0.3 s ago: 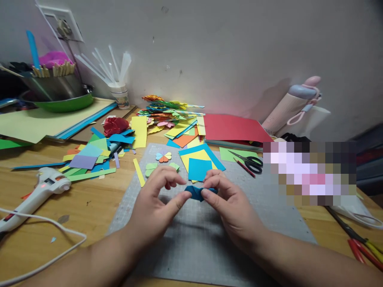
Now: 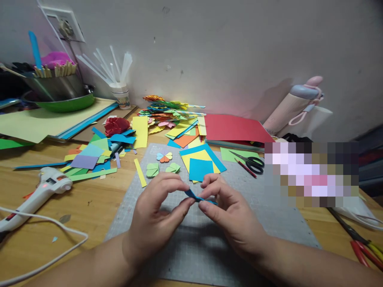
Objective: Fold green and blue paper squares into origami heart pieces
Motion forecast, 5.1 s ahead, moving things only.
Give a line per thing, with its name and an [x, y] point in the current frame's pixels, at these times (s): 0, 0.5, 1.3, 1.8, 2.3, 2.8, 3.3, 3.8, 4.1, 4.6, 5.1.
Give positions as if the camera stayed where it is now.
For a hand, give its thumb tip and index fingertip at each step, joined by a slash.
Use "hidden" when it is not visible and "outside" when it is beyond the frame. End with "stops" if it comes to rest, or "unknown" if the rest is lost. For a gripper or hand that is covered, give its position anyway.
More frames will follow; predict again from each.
blue origami heart piece: [197, 198] [198, 205] [197, 192] [199, 189] [197, 187] [196, 186] [195, 185] [194, 191] [195, 191] [192, 192] [184, 194]
left hand: [187, 197]/[190, 193] [191, 205]/[199, 210] [186, 203]/[200, 200] [199, 195]/[191, 202] [197, 195]/[187, 204] [200, 198]/[189, 208] [197, 195]/[187, 205] [197, 208]/[189, 208] [198, 210]/[190, 212] [198, 206]/[195, 205] [197, 202]/[187, 202]
right hand: [200, 204]/[202, 201] [201, 207]/[202, 208] [201, 191]/[200, 206] [201, 199]/[199, 211] [193, 198]/[194, 205] [194, 199]/[199, 207] [193, 199]/[199, 205] [192, 204]/[205, 211] [193, 208]/[206, 212] [191, 208]/[205, 211] [196, 199]/[200, 203]

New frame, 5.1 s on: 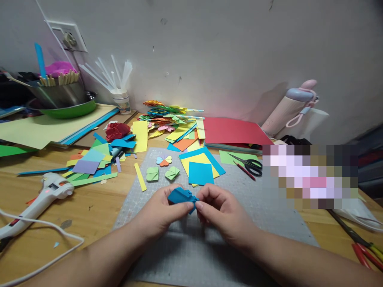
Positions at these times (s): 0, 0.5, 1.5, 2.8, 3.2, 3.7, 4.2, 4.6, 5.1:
blue origami heart piece: [183, 198] [183, 203] [185, 201] [195, 213] [197, 210] [199, 211] [196, 201] [200, 198] [193, 190]
left hand: [195, 205]/[186, 206] [198, 209]/[186, 210] [198, 213]/[188, 212] [188, 212]/[187, 217] [191, 195]/[192, 206] [198, 204]/[191, 210] [192, 192]/[186, 198] [197, 203]/[195, 205] [193, 195]/[187, 205]
right hand: [194, 203]/[199, 206] [197, 206]/[202, 211] [195, 212]/[202, 216] [197, 216]/[196, 222] [198, 202]/[199, 205] [195, 206]/[199, 208] [190, 209]/[189, 205] [198, 207]/[201, 211] [193, 204]/[193, 206]

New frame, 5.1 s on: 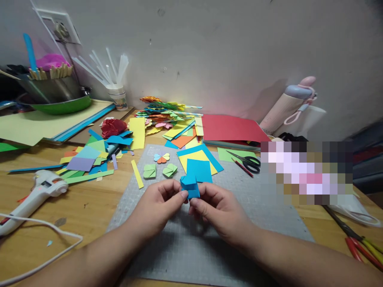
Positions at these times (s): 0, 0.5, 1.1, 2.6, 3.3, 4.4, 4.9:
blue origami heart piece: [190, 187] [189, 189] [189, 189] [192, 191] [190, 195] [193, 199] [193, 201]
left hand: [191, 193]/[185, 202] [193, 198]/[188, 202] [195, 199]/[193, 201] [192, 193]/[188, 196] [190, 193]/[189, 192] [190, 199]/[188, 197] [190, 201]/[183, 205]
right hand: [190, 201]/[190, 203] [192, 199]/[200, 206] [193, 199]/[203, 206] [187, 201]/[194, 205] [202, 179]/[195, 189] [194, 195]/[194, 197] [191, 193]/[192, 198]

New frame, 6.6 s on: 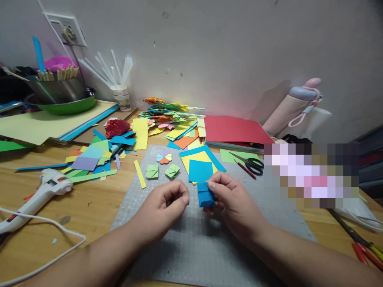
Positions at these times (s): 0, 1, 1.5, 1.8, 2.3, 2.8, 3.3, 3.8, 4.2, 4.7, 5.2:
blue origami heart piece: [205, 195] [192, 201] [192, 208] [189, 200] [193, 208] [188, 203] [191, 190] [192, 191] [189, 193] [173, 188] [162, 198]
left hand: [189, 201]/[184, 207] [196, 199]/[194, 203] [197, 200]/[188, 206] [194, 193]/[184, 198] [199, 204]/[189, 206] [187, 190]/[187, 206] [193, 189]/[182, 198] [197, 197]/[190, 200] [192, 196]/[187, 204] [176, 187]/[167, 199] [167, 176]/[165, 175]
right hand: [208, 181]/[213, 191] [196, 202]/[201, 217] [196, 197]/[206, 214] [195, 200]/[200, 213] [192, 214]/[211, 218] [198, 208]/[195, 208] [196, 191]/[199, 196] [193, 196]/[199, 207] [192, 199]/[201, 210] [208, 171]/[206, 164] [206, 176]/[199, 175]

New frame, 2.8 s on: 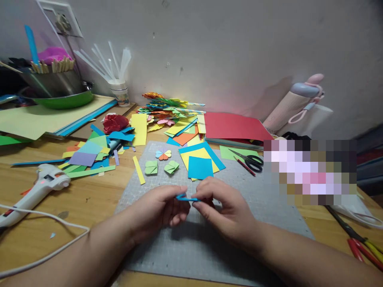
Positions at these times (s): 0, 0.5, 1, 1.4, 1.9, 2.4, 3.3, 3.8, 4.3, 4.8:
blue origami heart piece: [187, 199] [190, 186] [191, 187] [188, 189] [172, 185] [156, 186] stops
blue paper square: [200, 167] [200, 167] [200, 167] [200, 167] [200, 169] [198, 162] [197, 170] [199, 179] [198, 179] [196, 180]
left hand: [186, 187]/[186, 202] [192, 185]/[181, 194] [196, 193]/[189, 196] [191, 192]/[186, 200] [175, 184]/[166, 195] [166, 172]/[164, 171] [186, 177]/[182, 183] [190, 182]/[185, 169] [190, 181]/[184, 181] [190, 180]/[186, 181]
right hand: [197, 204]/[194, 204] [195, 187]/[198, 193] [192, 192]/[198, 203] [191, 195]/[200, 206] [207, 168]/[205, 160] [205, 172]/[198, 171] [204, 180]/[205, 183] [200, 186]/[198, 168] [199, 185]/[198, 179] [198, 184]/[194, 184]

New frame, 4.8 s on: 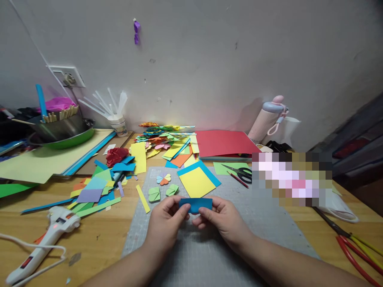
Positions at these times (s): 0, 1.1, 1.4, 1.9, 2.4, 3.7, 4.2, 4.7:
blue paper square: [196, 206] [197, 208] [197, 208] [198, 209] [198, 210] [198, 215] [201, 219] [199, 215]
left hand: [191, 205]/[188, 206] [191, 204]/[188, 213] [191, 205]/[186, 215] [191, 206]/[187, 217] [192, 207]/[187, 217] [193, 215]/[187, 224] [199, 226]/[192, 231] [201, 223]/[202, 232]
right hand: [197, 208]/[195, 207] [201, 205]/[197, 207] [201, 208]/[197, 206] [202, 206]/[199, 208] [203, 207]/[200, 211] [199, 215]/[207, 222] [205, 215]/[211, 220] [207, 208]/[206, 214]

